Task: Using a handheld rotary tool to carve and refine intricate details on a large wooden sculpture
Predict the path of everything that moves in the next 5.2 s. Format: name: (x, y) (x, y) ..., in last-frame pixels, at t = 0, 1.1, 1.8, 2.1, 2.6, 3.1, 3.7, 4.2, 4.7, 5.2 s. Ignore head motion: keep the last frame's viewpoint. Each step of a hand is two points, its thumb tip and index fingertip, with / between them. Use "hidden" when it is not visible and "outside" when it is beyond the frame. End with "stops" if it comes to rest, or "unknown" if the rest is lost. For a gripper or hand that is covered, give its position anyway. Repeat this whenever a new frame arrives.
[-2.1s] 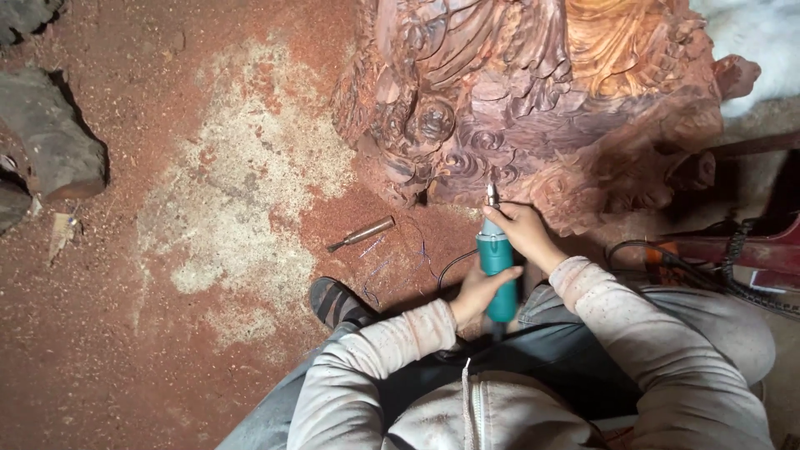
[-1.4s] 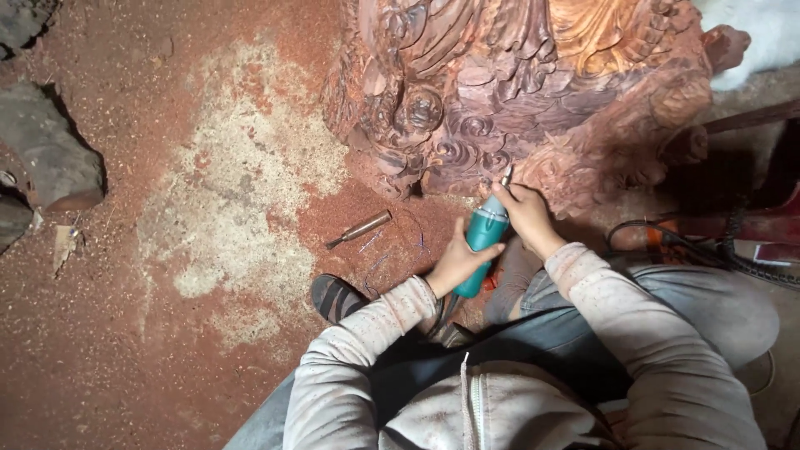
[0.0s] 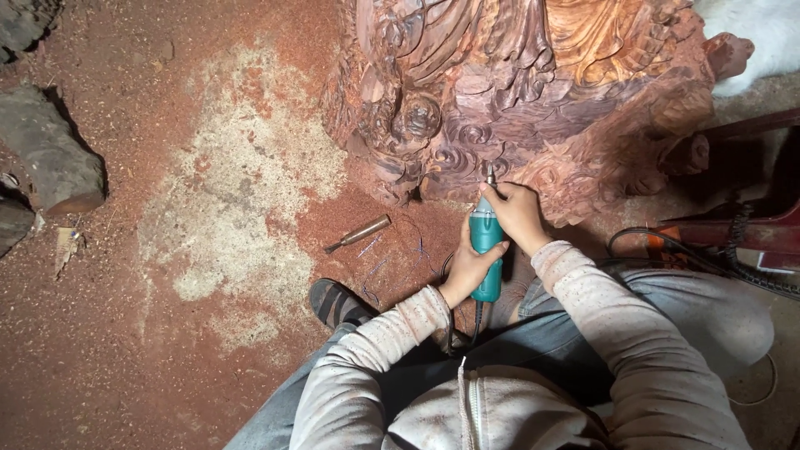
teal rotary carving tool: (486, 241) (489, 247) (505, 247) (504, 247) (500, 246) (490, 251) (485, 249) (479, 247) (472, 249) (470, 241)
left hand: (516, 246)/(477, 210) (522, 254)/(486, 218) (531, 243)/(488, 207) (530, 241)/(491, 205) (525, 244)/(490, 207) (515, 256)/(483, 215) (514, 259)/(485, 211) (506, 260)/(483, 208) (497, 260)/(476, 212) (494, 260)/(480, 205)
right hand: (481, 186)/(488, 202) (492, 194)/(500, 216) (496, 189)/(489, 199) (496, 188)/(489, 200) (495, 188)/(490, 204) (489, 197)/(484, 212) (491, 190)/(486, 208) (490, 188)/(484, 207) (482, 192)/(476, 210) (492, 195)/(482, 204)

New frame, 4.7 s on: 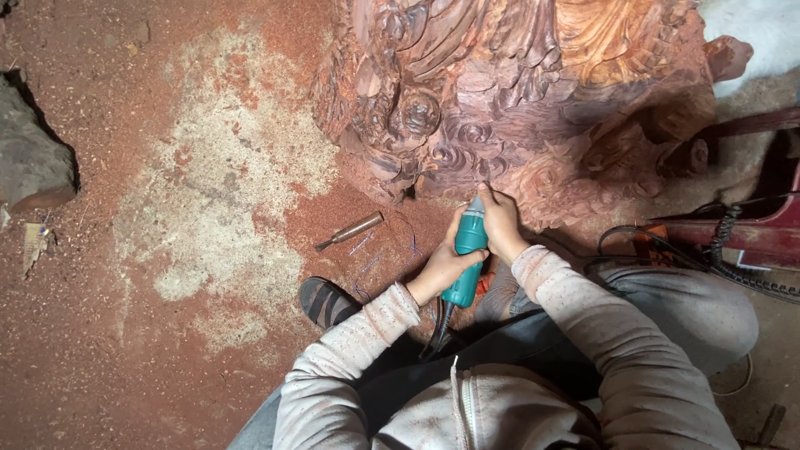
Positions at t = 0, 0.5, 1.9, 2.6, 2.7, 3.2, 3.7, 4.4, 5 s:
teal rotary carving tool: (470, 243) (467, 234) (462, 220) (467, 231) (467, 233) (505, 229) stops
left hand: (496, 254)/(473, 204) (493, 253)/(477, 197) (464, 243)/(472, 189) (466, 256)/(478, 202) (468, 259)/(478, 206) (522, 252)/(513, 195) (535, 247)/(524, 187) (522, 247)/(521, 187) (511, 250)/(511, 198)
right hand: (479, 184)/(473, 203) (489, 186)/(479, 196) (500, 183)/(487, 189) (504, 192)/(491, 198) (505, 195)/(492, 200) (529, 183)/(523, 191) (533, 176)/(525, 189) (540, 178)/(530, 194) (533, 188)/(527, 193)

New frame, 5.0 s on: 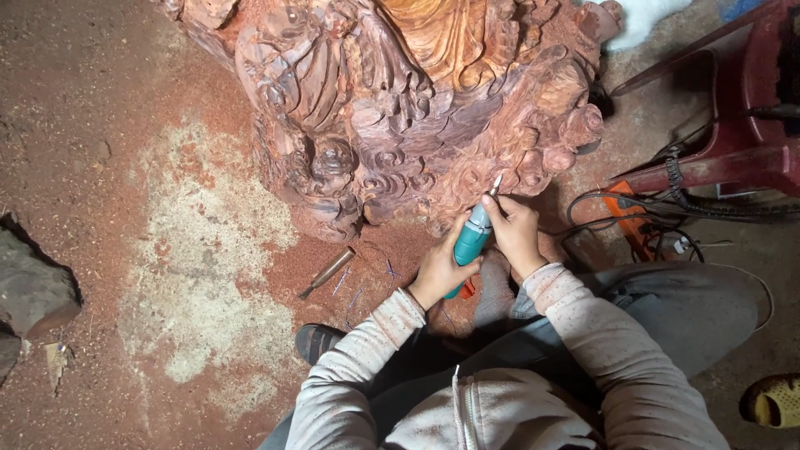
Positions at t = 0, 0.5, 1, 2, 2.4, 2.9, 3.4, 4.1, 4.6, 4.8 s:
teal rotary carving tool: (470, 241) (454, 245) (459, 252) (455, 240) (454, 242) (455, 242) (457, 240) (458, 239) stops
left hand: (482, 262)/(468, 213) (469, 267)/(463, 211) (480, 283)/(462, 212) (462, 272)/(456, 210) (462, 274)/(455, 212) (469, 271)/(457, 206) (466, 272)/(456, 207) (460, 272)/(459, 209) (459, 266)/(457, 198) (460, 267)/(460, 200)
right hand: (482, 200)/(480, 205) (473, 209)/(470, 208) (472, 206)/(468, 206) (470, 203)/(464, 199) (470, 204)/(464, 201) (470, 200)/(464, 199) (475, 197)/(469, 200) stops

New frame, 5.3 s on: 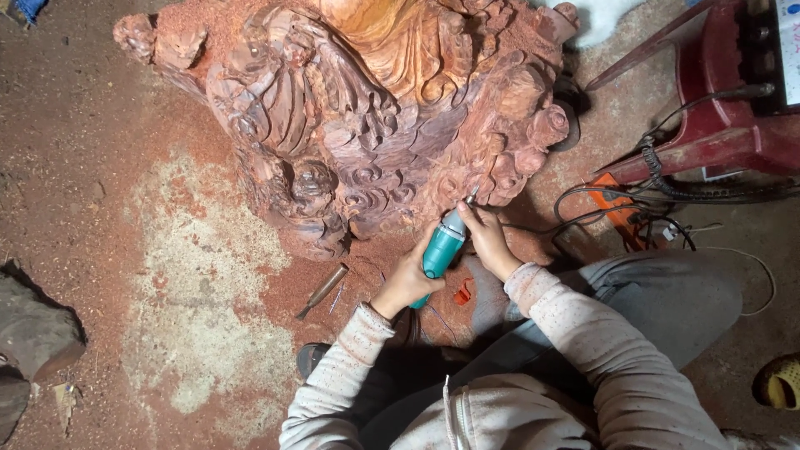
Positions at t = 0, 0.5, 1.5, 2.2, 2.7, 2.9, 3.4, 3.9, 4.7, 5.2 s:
teal rotary carving tool: (441, 250) (469, 261) (463, 255) (456, 245) stops
left hand: (449, 283)/(441, 220) (488, 292)/(459, 233) (478, 285)/(452, 228) (466, 277)/(456, 214) (467, 274)/(453, 212) (470, 275)/(455, 214) (472, 274)/(457, 210) (463, 278)/(457, 214) (465, 279)/(456, 215) (472, 277)/(457, 213)
right hand: (457, 204)/(450, 218) (470, 213)/(470, 225) (460, 209)/(467, 223) (470, 201)/(474, 217) stops

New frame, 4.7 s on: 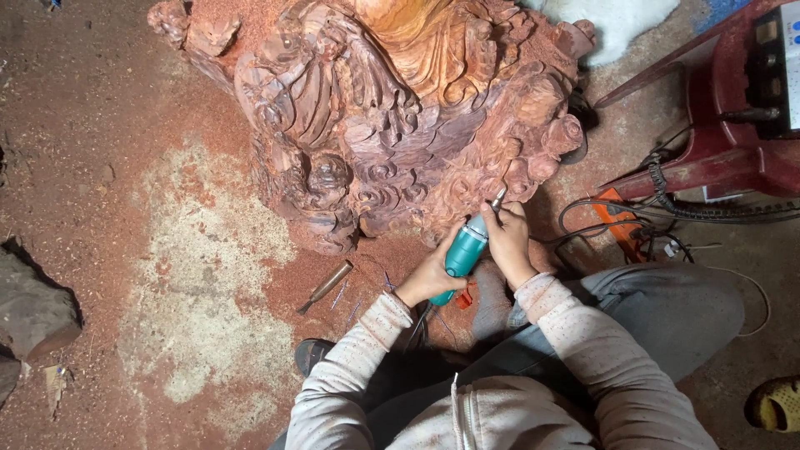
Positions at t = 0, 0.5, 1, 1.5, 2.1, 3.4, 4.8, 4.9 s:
teal rotary carving tool: (465, 251) (469, 249) (472, 259) (467, 279) (447, 272) (467, 278) stops
left hand: (471, 284)/(466, 220) (478, 281)/(468, 218) (477, 292)/(471, 228) (487, 307)/(453, 251) (461, 304)/(443, 238) (486, 307)/(456, 248) stops
right hand: (482, 206)/(484, 223) (480, 201)/(484, 220) (487, 214)/(490, 236) (463, 234)/(470, 249) (456, 224)/(462, 242) (465, 227)/(479, 250) stops

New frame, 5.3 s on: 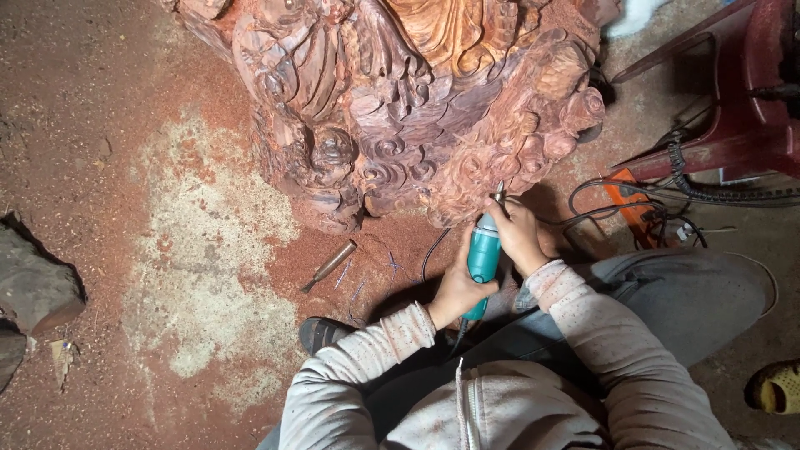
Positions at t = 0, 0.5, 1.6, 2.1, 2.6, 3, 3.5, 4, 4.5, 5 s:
teal rotary carving tool: (484, 255) (483, 254) (476, 258) (466, 266) (464, 264) (464, 270) (474, 263) (470, 265) (466, 268) (460, 267)
left hand: (503, 287)/(475, 226) (500, 285)/(473, 226) (494, 288)/(466, 228) (480, 295)/(458, 236) (476, 293)/(456, 233) (480, 300)/(456, 241) (488, 293)/(465, 234) (485, 296)/(462, 236) (479, 298)/(455, 241) (470, 297)/(452, 239)
right hand: (486, 202)/(488, 221) (481, 203)/(490, 224) (475, 207)/(483, 223) (467, 217)/(478, 241) (467, 214)/(480, 242) (464, 220)/(475, 242) (477, 215)/(485, 237) (472, 216)/(481, 237) (465, 220)/(474, 237) (462, 223)/(471, 242)

